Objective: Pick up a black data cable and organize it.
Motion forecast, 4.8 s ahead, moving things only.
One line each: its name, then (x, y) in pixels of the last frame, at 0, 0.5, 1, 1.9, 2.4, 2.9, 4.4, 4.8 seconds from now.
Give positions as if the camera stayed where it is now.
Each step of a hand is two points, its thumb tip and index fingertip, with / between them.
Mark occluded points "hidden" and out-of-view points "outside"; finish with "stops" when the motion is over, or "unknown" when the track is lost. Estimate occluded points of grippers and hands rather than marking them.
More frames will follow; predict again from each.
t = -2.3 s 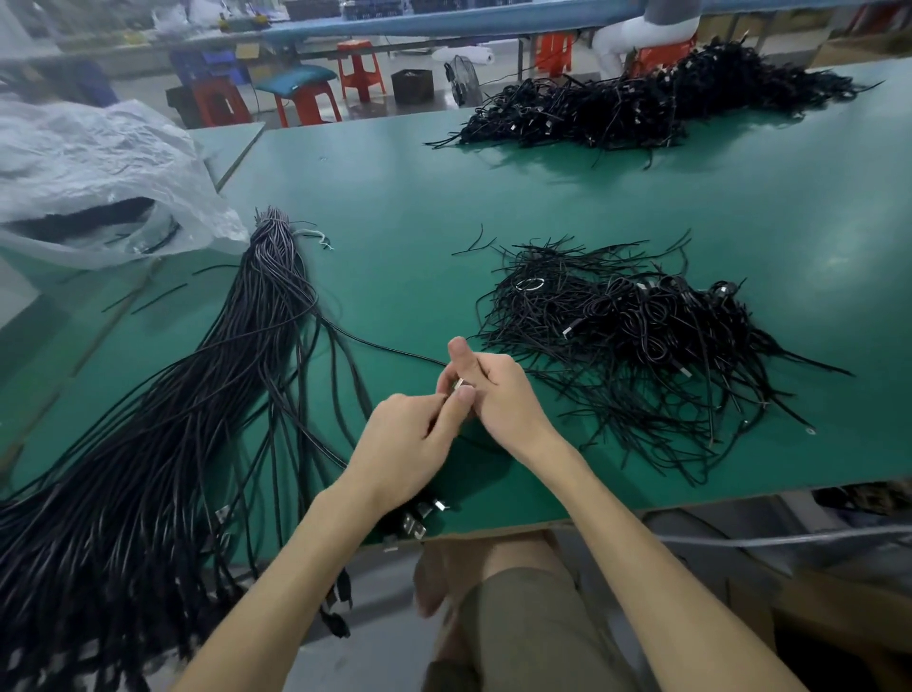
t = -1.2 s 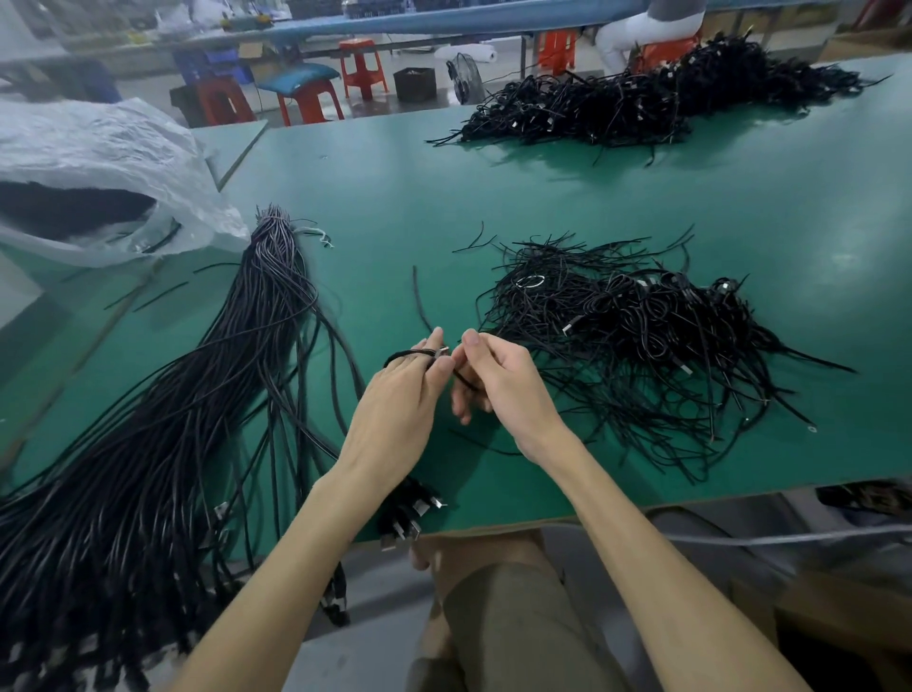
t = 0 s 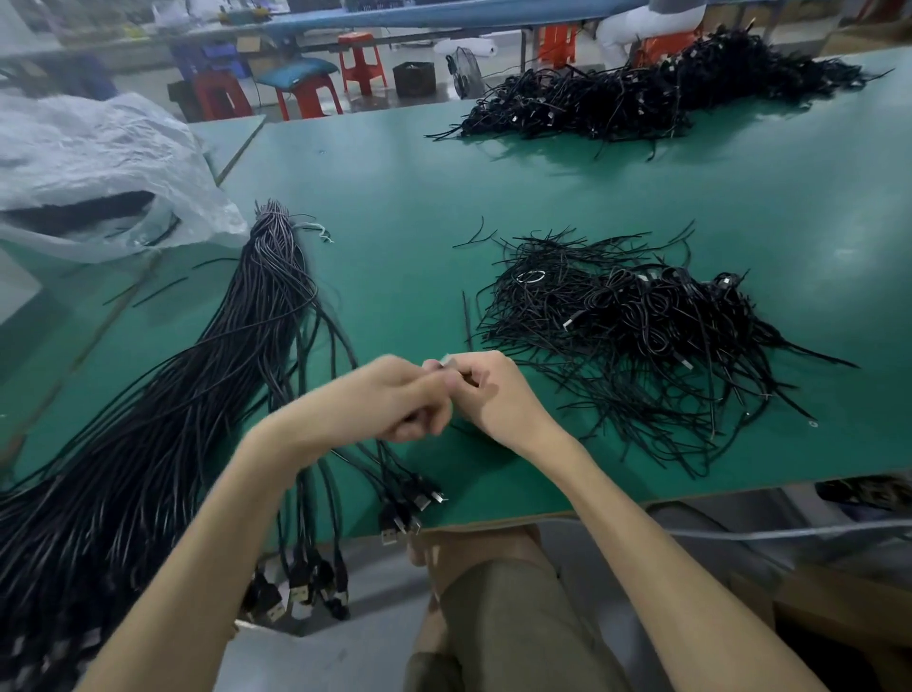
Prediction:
black USB data cable: (462, 374) (428, 356) (429, 338) (400, 368) (399, 370) (427, 367) (422, 335) (419, 341)
left hand: (463, 369)/(436, 430) (434, 364)/(405, 379) (417, 323)/(434, 331) (380, 323)/(402, 345) (373, 329)/(397, 342) (423, 345)/(444, 368) (413, 367)/(423, 365) (407, 366)/(409, 371)
right hand: (428, 363)/(452, 405) (448, 350)/(442, 367) (449, 349)/(444, 374) (425, 369)/(435, 385) (424, 368)/(431, 370) (434, 384)/(425, 342) (428, 370)/(444, 376) (413, 386)/(434, 378)

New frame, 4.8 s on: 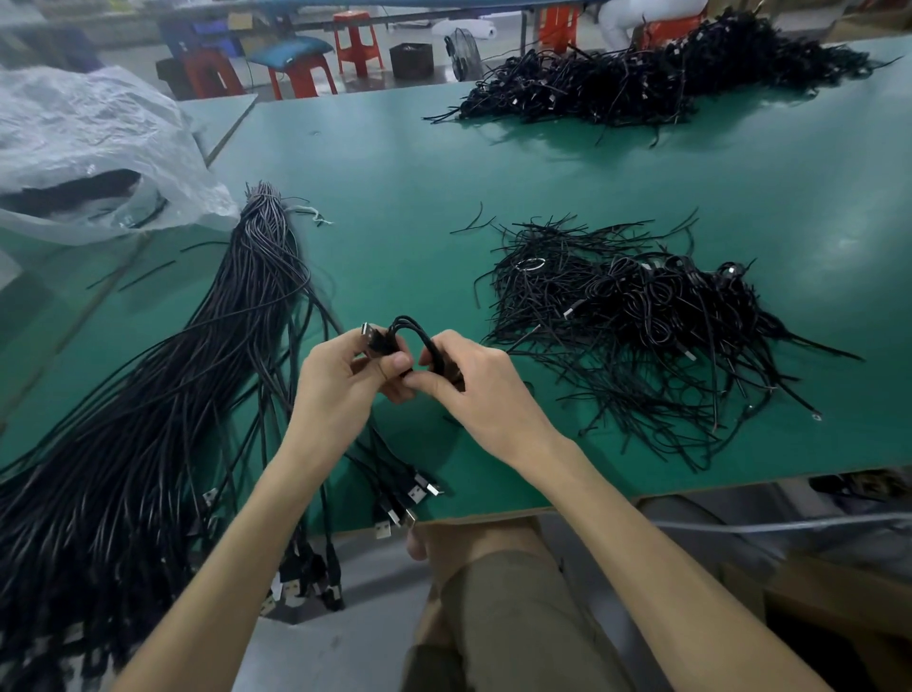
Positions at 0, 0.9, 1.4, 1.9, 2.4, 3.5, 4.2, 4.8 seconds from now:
black USB data cable: (413, 330) (394, 359) (407, 373) (415, 371) (416, 370) (403, 324) stops
left hand: (401, 356)/(403, 361) (419, 363)/(413, 362) (414, 373)/(397, 390) (401, 360)/(384, 396) (404, 362)/(391, 407) (385, 327)/(393, 372) (390, 331)/(395, 376) (390, 332)/(398, 377)
right hand: (407, 376)/(429, 368) (435, 372)/(421, 370) (435, 379)/(423, 385) (419, 379)/(415, 358) (430, 375)/(416, 365) (493, 356)/(477, 334) (496, 340)/(481, 325) (505, 355)/(484, 330)

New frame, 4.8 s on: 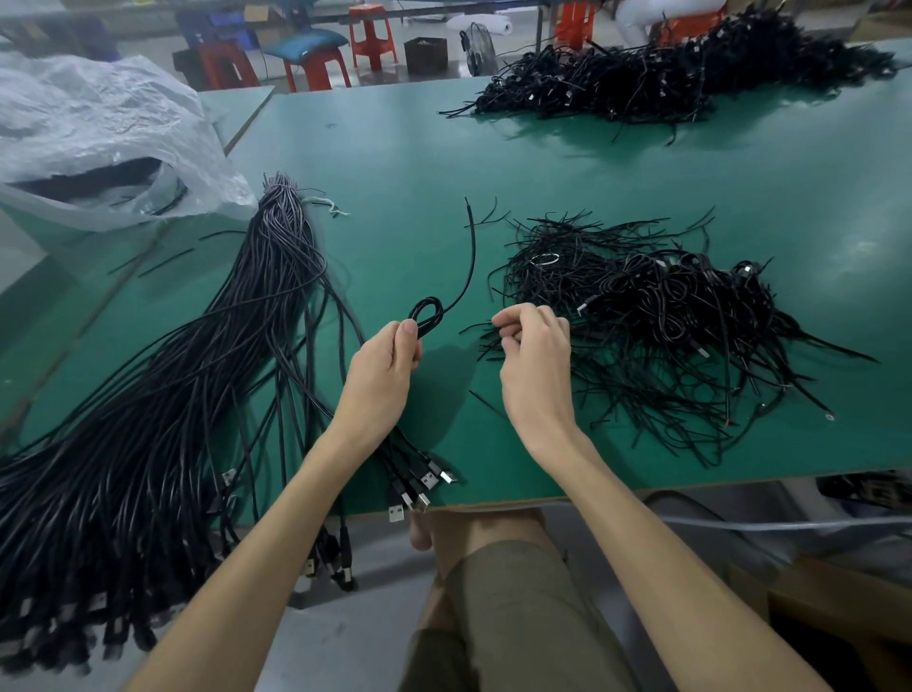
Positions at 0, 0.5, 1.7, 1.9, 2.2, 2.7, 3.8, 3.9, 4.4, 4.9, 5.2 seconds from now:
black USB data cable: (425, 317) (426, 319) (413, 312) (412, 310) (409, 310) (409, 311) (421, 328) (425, 329) (421, 333) (409, 331) (405, 325)
black twist tie: (484, 324) (506, 298) (444, 304) (424, 306) (414, 313) (420, 323) (414, 335) (416, 338) (414, 341) stops
left hand: (406, 321)/(413, 366) (409, 323)/(412, 365) (399, 316)/(413, 355) (398, 314)/(411, 351) (396, 313)/(409, 351) (396, 315)/(407, 353) (409, 321)/(400, 370) (409, 324)/(397, 374) (408, 324)/(393, 372) (399, 316)/(394, 359) (396, 316)/(405, 358)
right hand: (518, 347)/(498, 321) (522, 312)/(508, 280) (462, 304)/(482, 282) (443, 309)/(463, 289) (442, 316)/(461, 300) (446, 330)/(462, 320) (407, 325)/(416, 313) (398, 334)/(403, 310) (395, 340)/(413, 326) (395, 350)/(412, 335) (385, 354)/(408, 332)

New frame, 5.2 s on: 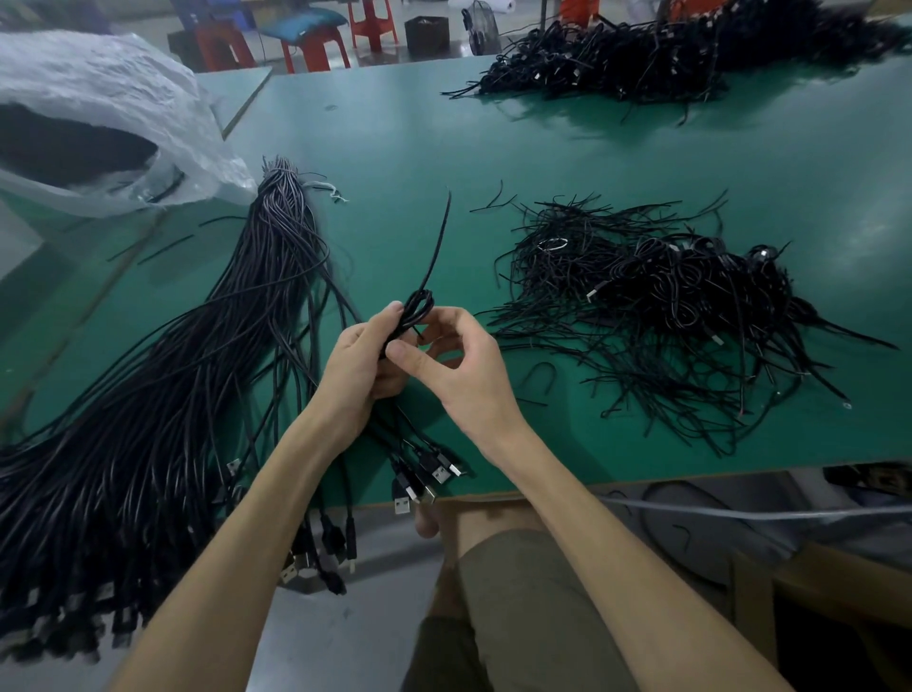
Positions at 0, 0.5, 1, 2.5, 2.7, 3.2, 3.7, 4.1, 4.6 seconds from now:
black USB data cable: (412, 314) (415, 323) (418, 326) (433, 321) (432, 323) (416, 318) (418, 313) (414, 350) (413, 323)
left hand: (402, 304)/(412, 347) (401, 307)/(393, 358) (401, 311)/(391, 366) (411, 322)/(419, 322) (424, 342)/(429, 309) (420, 329)/(435, 311) (412, 322)/(419, 341) (426, 334)/(392, 363) (414, 329)/(437, 308)
right hand: (391, 344)/(414, 321) (406, 344)/(422, 340) (414, 346)/(425, 354) (446, 324)/(465, 351) (445, 326)/(465, 355) (435, 332)/(448, 359) (427, 342)/(440, 364) (430, 359)/(439, 373) (440, 332)/(453, 355)

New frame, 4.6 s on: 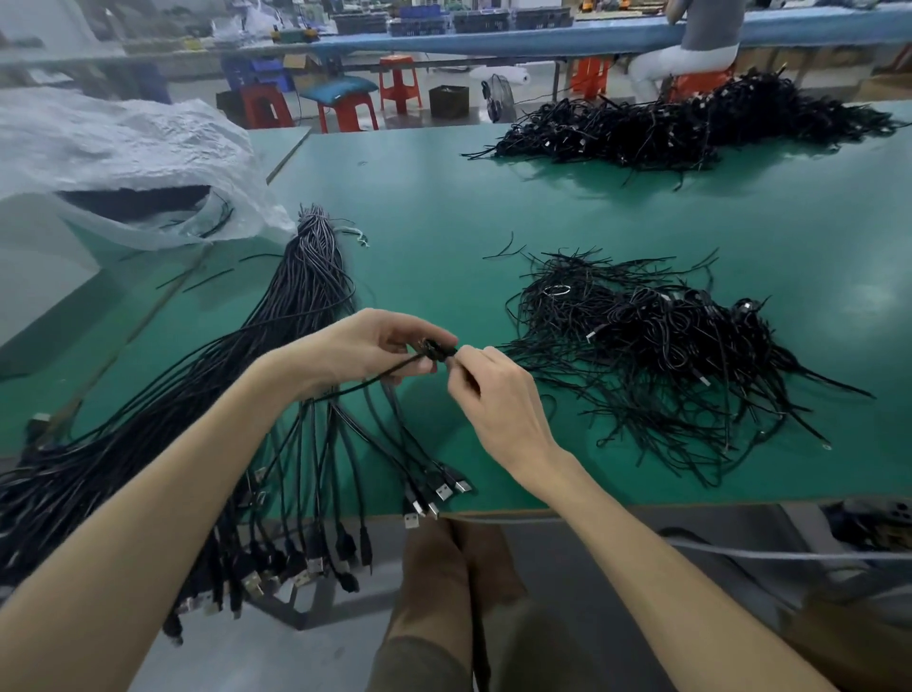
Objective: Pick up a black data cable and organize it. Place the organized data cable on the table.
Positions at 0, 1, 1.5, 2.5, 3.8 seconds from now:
black USB data cable: (435, 352) (417, 367) (491, 331) (621, 316) (622, 317)
left hand: (433, 360)/(454, 342) (450, 346)/(418, 382) (455, 305)/(464, 329) (401, 362)/(375, 370) (380, 348)/(406, 361)
right hand: (456, 363)/(467, 384) (436, 369)/(451, 387) (499, 346)/(514, 318) (606, 321)/(621, 297) (454, 413)/(441, 441)

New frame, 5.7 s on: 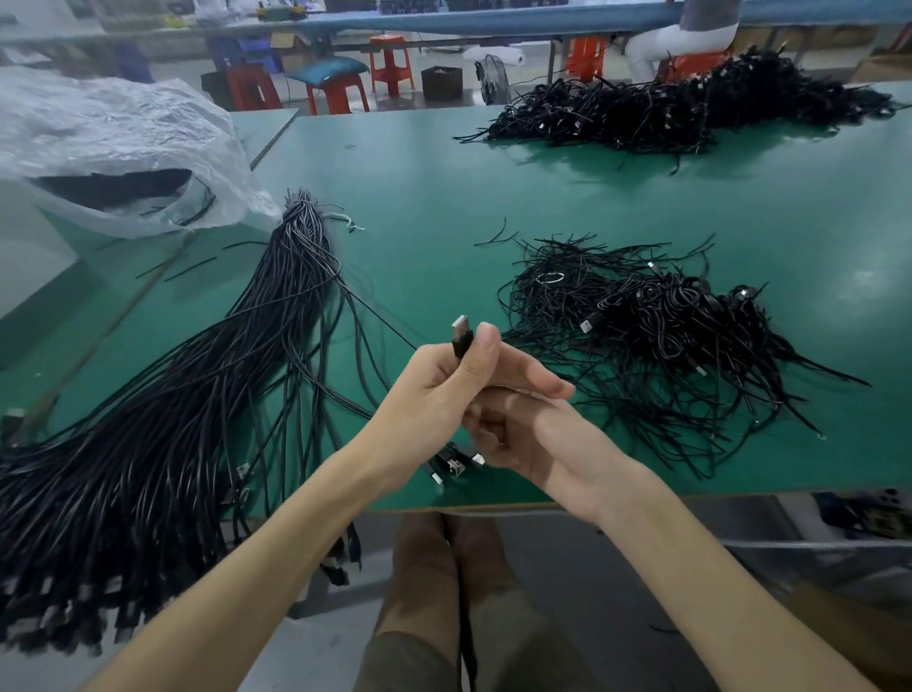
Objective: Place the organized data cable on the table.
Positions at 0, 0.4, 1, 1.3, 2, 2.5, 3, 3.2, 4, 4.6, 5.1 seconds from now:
black USB data cable: (463, 345) (476, 379) (447, 340) (482, 381) (456, 344) (443, 375) (447, 334) (456, 335) (430, 366) (442, 353) (427, 344)
left hand: (493, 314)/(552, 375) (476, 294)/(563, 374) (420, 254)/(472, 306) (437, 287)/(418, 391) (440, 319)/(462, 316) (471, 309)/(450, 402) (455, 344)/(475, 343) (449, 342)/(475, 332) (361, 272)/(392, 291) (470, 360)/(470, 391) (426, 292)/(471, 295)

